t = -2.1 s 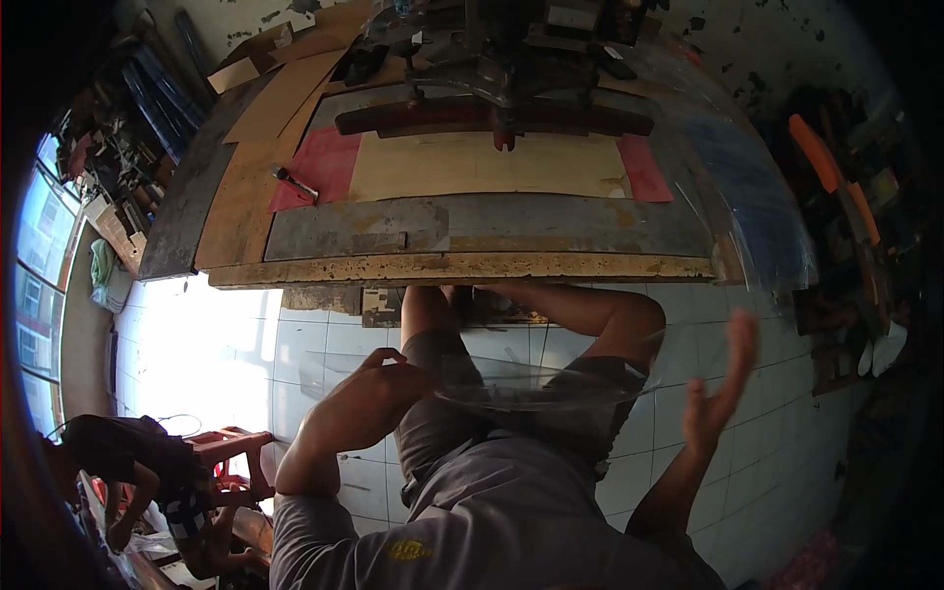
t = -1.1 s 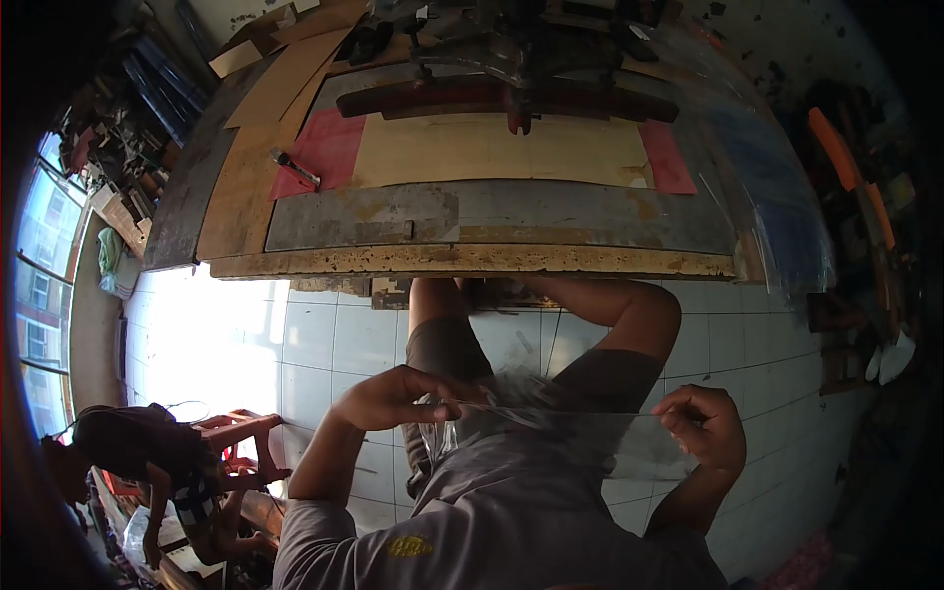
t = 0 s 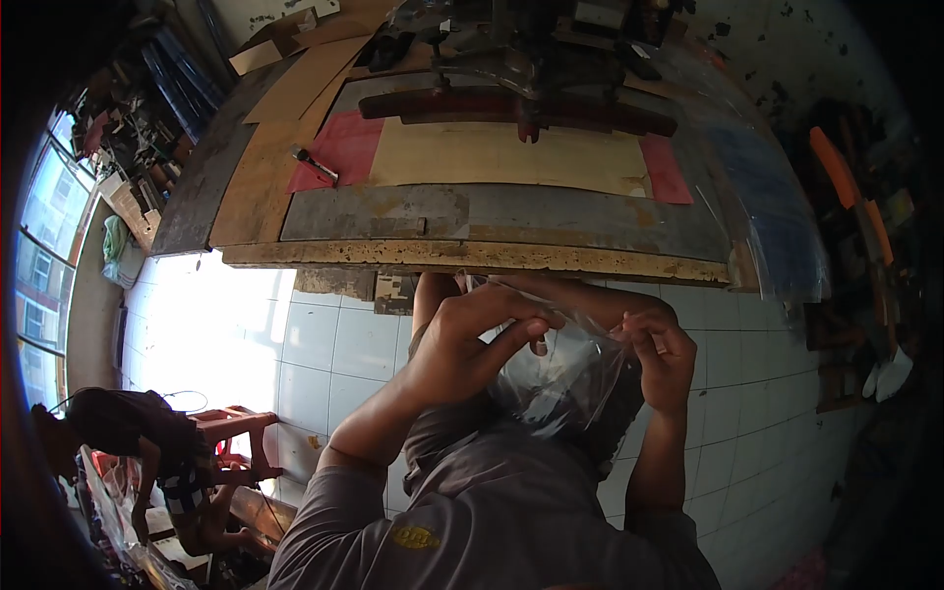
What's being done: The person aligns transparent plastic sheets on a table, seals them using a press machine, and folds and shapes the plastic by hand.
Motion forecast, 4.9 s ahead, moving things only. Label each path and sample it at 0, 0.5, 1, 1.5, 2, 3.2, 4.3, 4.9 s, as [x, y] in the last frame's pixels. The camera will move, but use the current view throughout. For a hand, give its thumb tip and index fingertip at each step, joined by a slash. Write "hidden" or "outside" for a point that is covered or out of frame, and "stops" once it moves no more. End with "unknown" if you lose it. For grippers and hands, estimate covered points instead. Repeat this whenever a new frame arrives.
transparent plastic sheet: [558, 369] [572, 372] [562, 371] [567, 346] [555, 331] [526, 253] stops
left hand: [538, 334]/[546, 324] [574, 346]/[574, 327] [563, 345]/[565, 319] [474, 339]/[473, 314] [447, 305]/[444, 280] [441, 174]/[435, 158] [436, 172]/[438, 151] [431, 170]/[432, 148]
right hand: [633, 328]/[627, 323] [582, 358]/[590, 297] [586, 325]/[583, 304] [645, 272]/[639, 265] [655, 243]/[643, 250] [629, 174]/[623, 180] [631, 197]/[614, 174] [632, 189]/[627, 187]

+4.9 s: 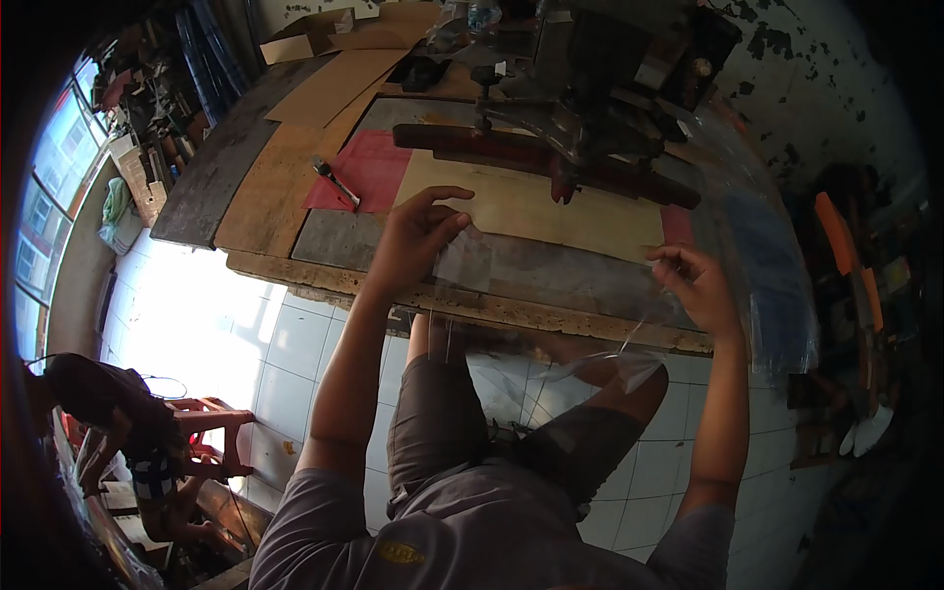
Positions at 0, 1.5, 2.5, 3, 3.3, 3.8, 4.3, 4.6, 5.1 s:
transparent plastic sheet: [549, 317] [555, 316] [551, 297] [542, 287] [542, 287] [539, 280] [538, 272] stops
left hand: [464, 219]/[467, 196] [468, 222]/[474, 200] [466, 202]/[461, 189] [470, 192]/[472, 187] [478, 221]/[474, 188] [484, 242]/[469, 200] [484, 238]/[471, 198] [486, 238]/[477, 201] [487, 236]/[482, 208]
right hand: [655, 268]/[650, 263] [670, 253]/[665, 254] [638, 235]/[641, 233] [631, 222]/[632, 217] [636, 229]/[631, 219] stops

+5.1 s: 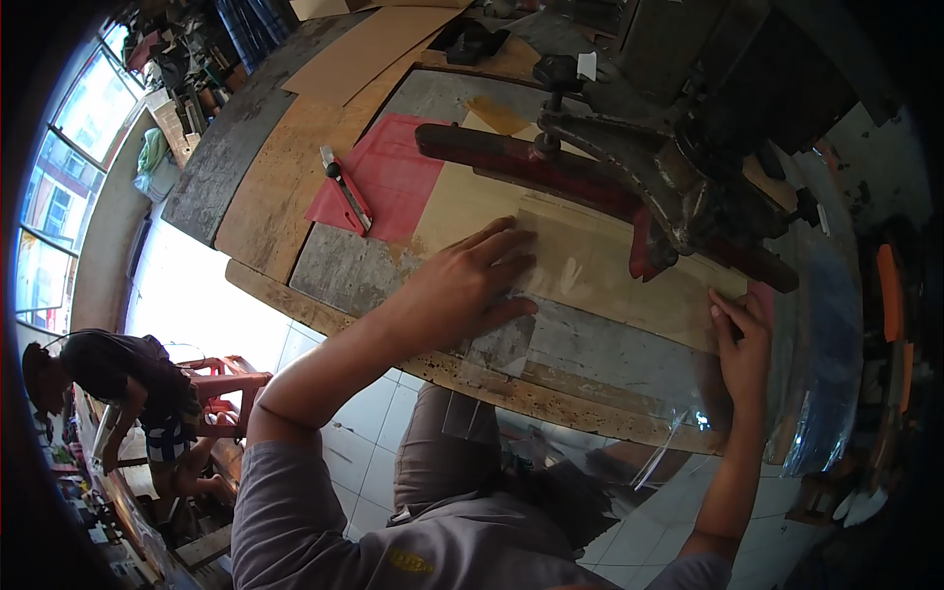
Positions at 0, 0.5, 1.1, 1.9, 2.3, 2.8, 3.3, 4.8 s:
transparent plastic sheet: [584, 354] [584, 356] [586, 355] [587, 355] [586, 355] [585, 349] [589, 347] [616, 348]
left hand: [532, 308]/[530, 264] [530, 308]/[534, 268] [530, 312]/[535, 278] [530, 307]/[535, 266] [531, 308]/[536, 267] [532, 300]/[535, 259] [537, 294]/[537, 253] [541, 295]/[543, 248]

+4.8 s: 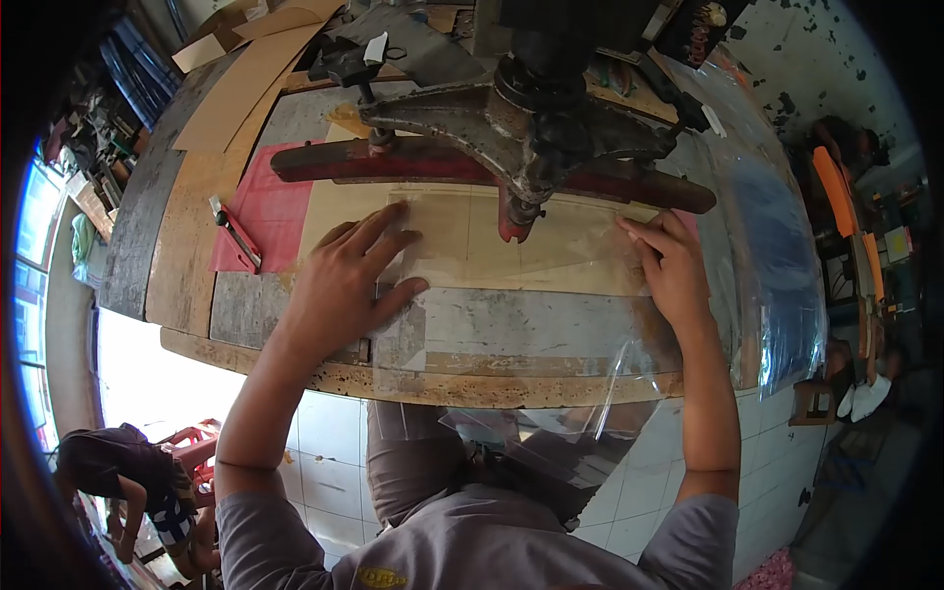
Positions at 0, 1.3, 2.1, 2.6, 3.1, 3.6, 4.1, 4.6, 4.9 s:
left hand: [420, 284]/[410, 238] [416, 286]/[407, 238] [416, 287]/[406, 242] [414, 286]/[406, 241] [410, 288]/[405, 243] [409, 286]/[404, 240] [406, 289]/[402, 247] [331, 357]/[328, 329] [341, 392]/[314, 362]
right hand: [640, 241]/[622, 216] [645, 252]/[635, 223] [600, 271]/[605, 230] [603, 271]/[607, 230] [603, 275]/[604, 233] [602, 273]/[604, 231] [605, 279]/[608, 233] [718, 365]/[718, 337] [704, 406]/[726, 367]

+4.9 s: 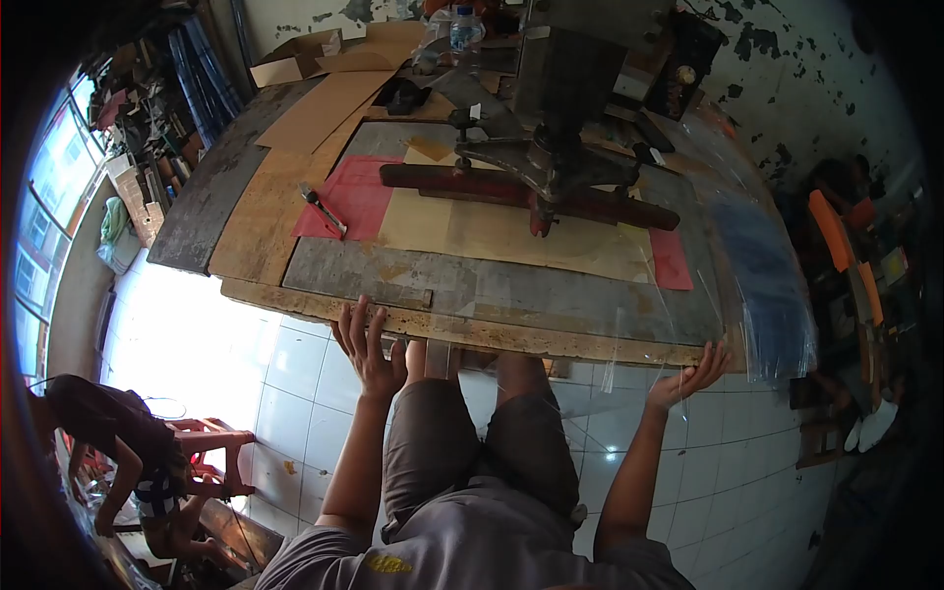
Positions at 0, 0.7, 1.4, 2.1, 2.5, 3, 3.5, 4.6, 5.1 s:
transparent plastic sheet: [546, 298] [546, 298] [546, 298] [546, 298] [546, 298] [546, 298] [550, 303] [592, 361] [567, 395]
right hand: [695, 371]/[711, 340] [691, 371]/[705, 345] [691, 370]/[705, 346] [691, 370]/[706, 346] [691, 371]/[705, 345] [705, 373]/[712, 352] [682, 296]/[670, 296] [704, 427]/[710, 417] [656, 495]/[666, 477]

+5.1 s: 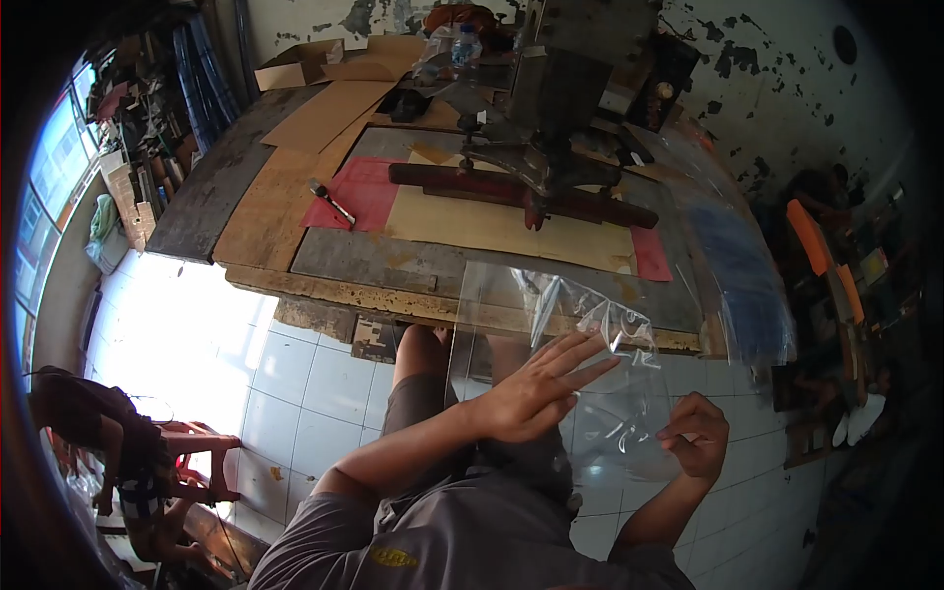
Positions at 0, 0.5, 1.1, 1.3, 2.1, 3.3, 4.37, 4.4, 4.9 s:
transparent plastic sheet: [563, 366] [543, 338] [530, 330] [521, 337] [485, 366] [482, 377] [470, 353] [470, 353] [488, 401]
left hand: [577, 403]/[611, 358] [519, 323]/[493, 264] [509, 319]/[479, 263] [521, 344]/[506, 283] [522, 386]/[530, 369] [474, 392]/[486, 341] [525, 367]/[519, 344] [529, 369]/[525, 346] [553, 371]/[538, 342]
right hand: [655, 450]/[662, 435] [651, 381]/[646, 380] [638, 368]/[633, 370] [635, 373]/[630, 371] [591, 406]/[588, 358] [586, 388]/[581, 403] [574, 386]/[613, 319] [568, 393]/[606, 313] [546, 373]/[556, 347]

